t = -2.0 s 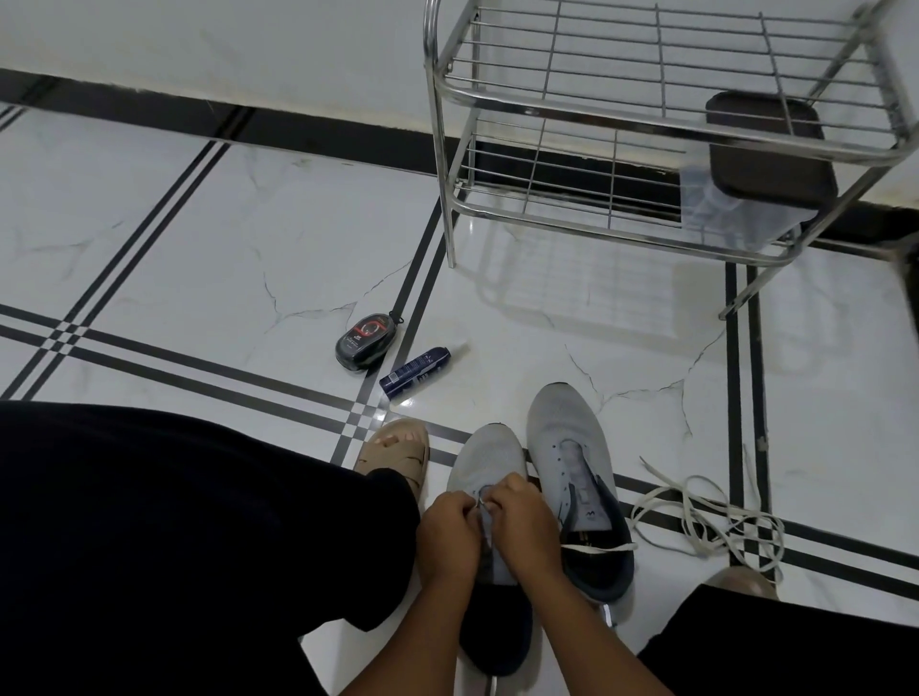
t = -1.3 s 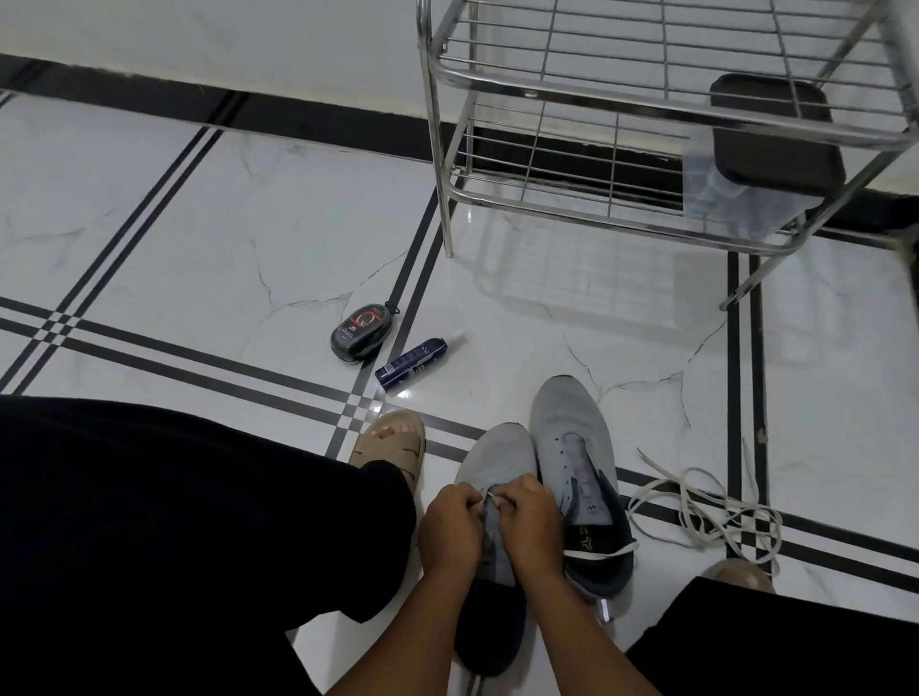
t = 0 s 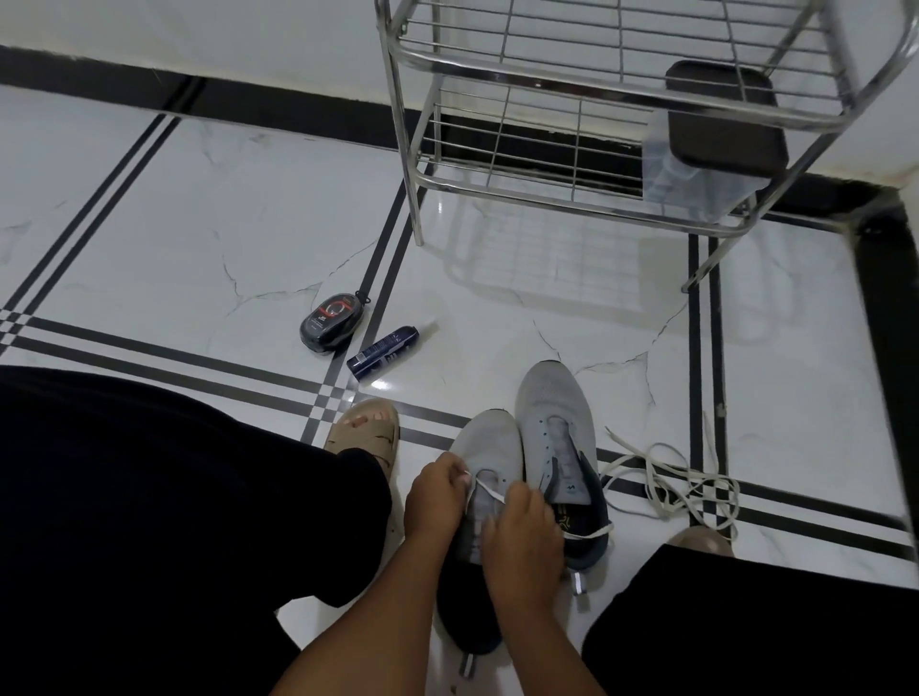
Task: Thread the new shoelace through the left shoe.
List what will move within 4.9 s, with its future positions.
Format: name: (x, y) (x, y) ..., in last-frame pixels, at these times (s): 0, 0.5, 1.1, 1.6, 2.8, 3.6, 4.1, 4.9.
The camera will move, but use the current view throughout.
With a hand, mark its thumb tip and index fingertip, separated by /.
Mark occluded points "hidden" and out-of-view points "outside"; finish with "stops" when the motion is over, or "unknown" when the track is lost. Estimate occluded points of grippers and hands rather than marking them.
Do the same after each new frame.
grey sneaker: (475, 534) (486, 530) (496, 539) (494, 540) (493, 539) (495, 525) stops
white shoelace: (481, 485) (481, 485) (481, 484) (497, 495) (505, 482) (570, 431) (601, 422) (527, 378)
left hand: (460, 474)/(464, 473) (308, 340)/(322, 340) (380, 409)/(382, 408) (458, 482)/(450, 494) (480, 504)/(460, 499) (486, 422)/(490, 441) (559, 409)/(594, 390) (454, 358)/(454, 362)
right hand: (486, 519)/(501, 507) (524, 549)/(530, 548) (531, 548)/(534, 542) (531, 549)/(534, 539) (536, 472)/(539, 484) (686, 408)/(679, 422) (645, 411)/(657, 401) (609, 398)/(618, 401)

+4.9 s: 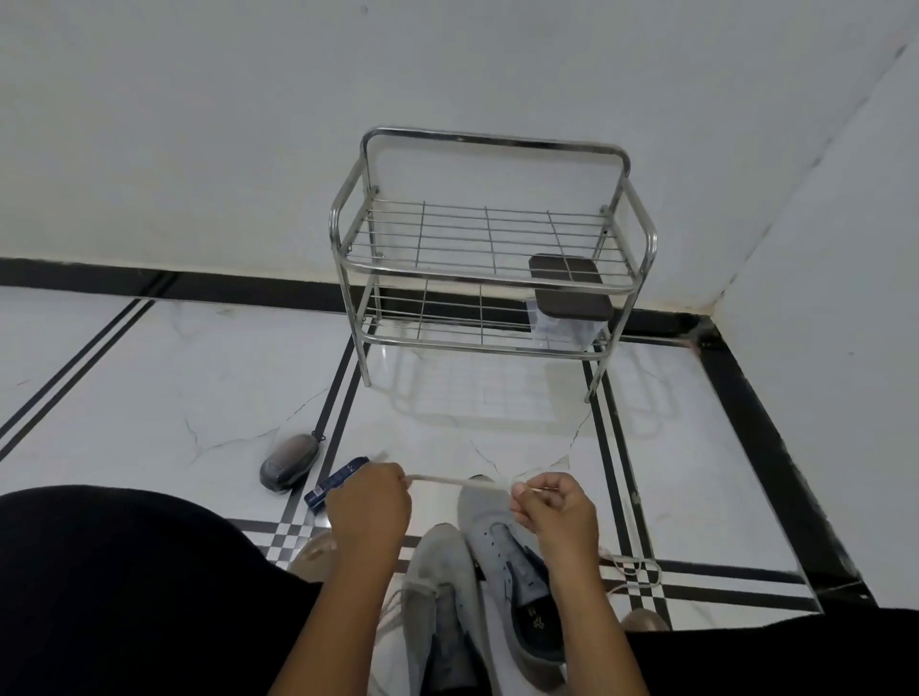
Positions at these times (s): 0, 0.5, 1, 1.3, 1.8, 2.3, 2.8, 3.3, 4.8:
grey sneaker: (445, 624) (445, 624) (446, 625) (452, 628) (457, 632) (459, 636) (459, 635) (455, 637) (451, 649)
white shoelace: (457, 481) (466, 549) (448, 585) (455, 591) (462, 597) (459, 600) (459, 597) (455, 593) (442, 603)
left hand: (398, 473)/(399, 477) (459, 550)/(465, 552) (433, 576)/(434, 586) (434, 579)/(441, 590) (452, 596)/(454, 603) (456, 632)/(454, 618) (448, 597)/(454, 593) (451, 609)/(414, 581) (435, 630)/(421, 635)
right hand: (519, 487)/(525, 489) (474, 541)/(478, 543) (453, 589)/(459, 598) (464, 592)/(461, 608) (465, 598)/(461, 613) (462, 606)/(458, 603) (468, 595)/(457, 590) (482, 579)/(488, 577) (481, 579)/(480, 593)

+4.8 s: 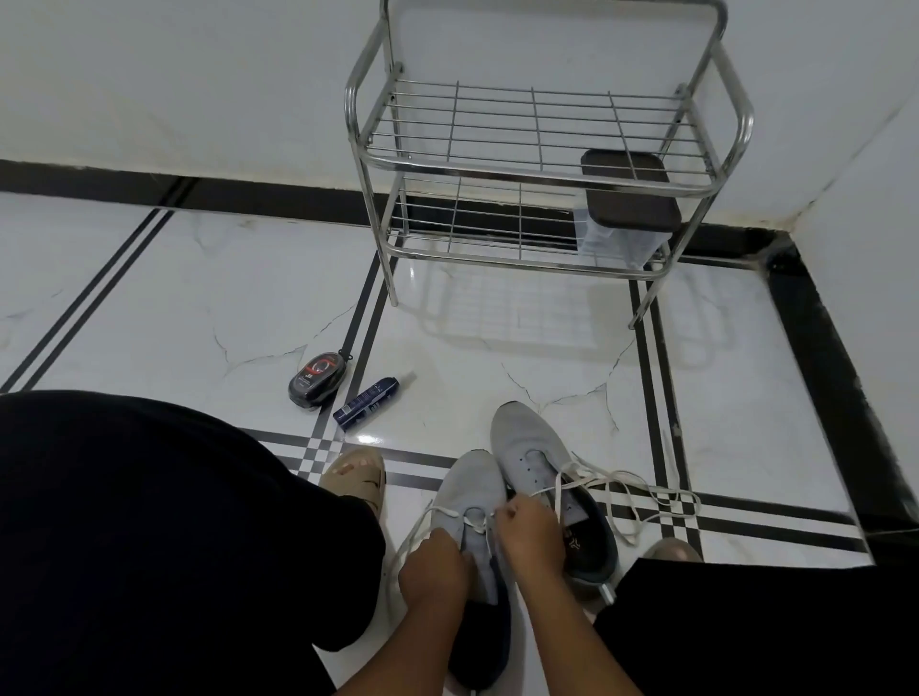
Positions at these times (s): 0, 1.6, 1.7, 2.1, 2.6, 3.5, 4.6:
grey sneaker: (480, 565) (478, 522) (479, 523) (480, 524) (482, 549) stops
white shoelace: (471, 521) (477, 515) (478, 515) (478, 515) (479, 514) (518, 373) (532, 281)
right hand: (511, 501)/(509, 514) (515, 508)/(512, 511) (513, 506)/(510, 511) (506, 513)/(500, 515) (506, 509)/(502, 512) (576, 259)/(563, 261) (586, 83)/(586, 80)

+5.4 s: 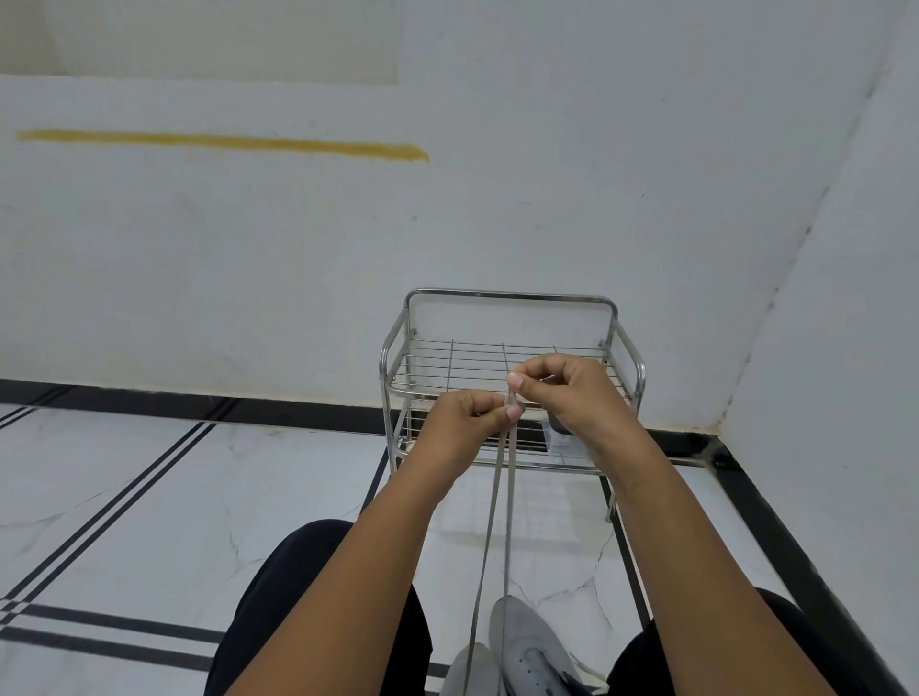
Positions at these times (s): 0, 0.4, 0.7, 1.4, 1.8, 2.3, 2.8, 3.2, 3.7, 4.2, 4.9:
grey sneaker: (474, 674) (474, 674) (474, 674) outside outside outside outside outside outside stops
white shoelace: (503, 474) (495, 478) (481, 485) outside outside outside outside outside outside outside outside
left hand: (518, 405)/(521, 412) (513, 401)/(516, 406) (500, 398)/(500, 402) outside outside outside outside (432, 666)/(428, 687) (350, 634)/(361, 648) outside outside
right hand: (514, 377)/(514, 379) (519, 369)/(515, 367) (519, 378)/(517, 380) (508, 679)/(504, 684) outside outside outside outside outside outside outside

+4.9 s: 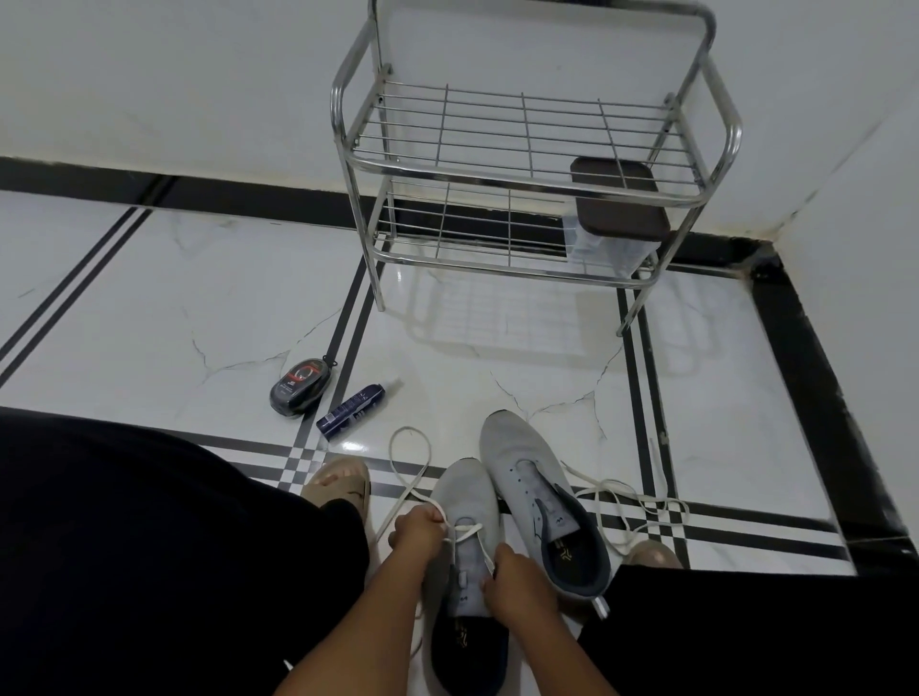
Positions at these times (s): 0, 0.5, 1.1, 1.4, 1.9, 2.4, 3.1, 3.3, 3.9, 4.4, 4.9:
white shoelace: (459, 532) (460, 533) (447, 531) (439, 531) (440, 477) (488, 462) (495, 470) (482, 453) (478, 460) (466, 523) (473, 529)
left hand: (441, 532)/(446, 533) (455, 532)/(440, 532) (429, 484)/(416, 502) (449, 423)/(429, 452) (441, 397)/(441, 384) (478, 473)/(488, 488) (390, 499)/(389, 496) (461, 421)/(476, 412) (487, 443)/(485, 448) (460, 526)/(458, 536) (458, 533)/(465, 543)
right hand: (485, 567)/(496, 559) (485, 570)/(496, 563) (482, 566)/(492, 564) (493, 493)/(498, 518) (435, 470)/(436, 471) (513, 416)/(502, 424) (590, 395)/(590, 392) (519, 424)/(524, 418) (497, 432)/(493, 436) (478, 540)/(472, 537) (488, 542)/(474, 536)

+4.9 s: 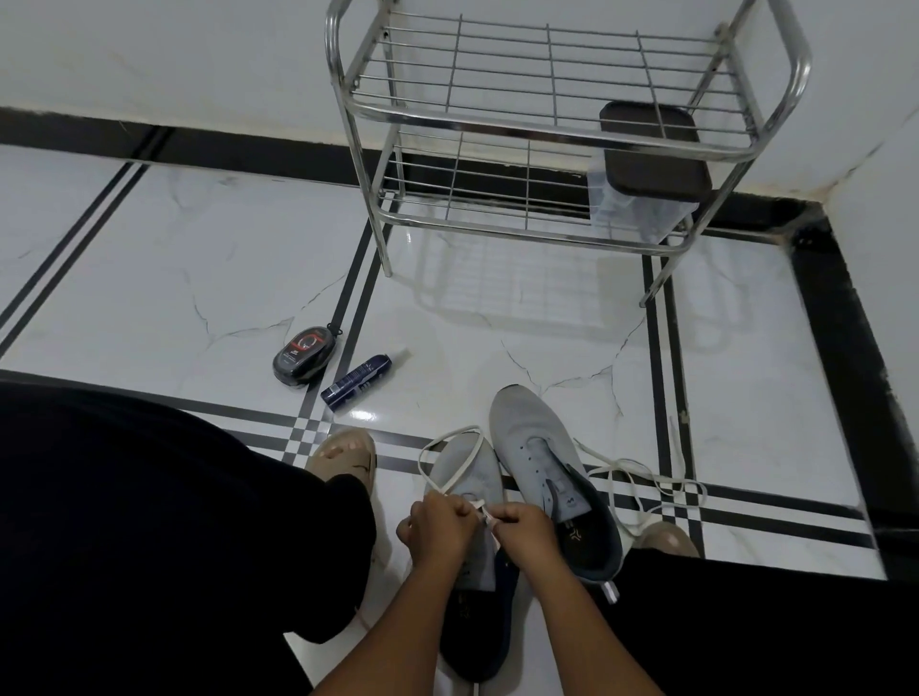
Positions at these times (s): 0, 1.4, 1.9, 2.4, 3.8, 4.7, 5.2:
white shoelace: (480, 508) (487, 515) (478, 514) (479, 514) (471, 523) (475, 520) (467, 524)
left hand: (464, 511)/(471, 521) (467, 538)/(418, 496) (440, 515)/(444, 522) (468, 537)/(447, 527) (333, 457)/(333, 458) (452, 537)/(441, 541) (423, 509)/(408, 499)
right hand: (494, 522)/(481, 515) (577, 483)/(586, 472) (501, 513)/(504, 514) (512, 472)/(502, 456) (509, 557)/(516, 553) (509, 547)/(513, 538) (507, 545)/(509, 538)

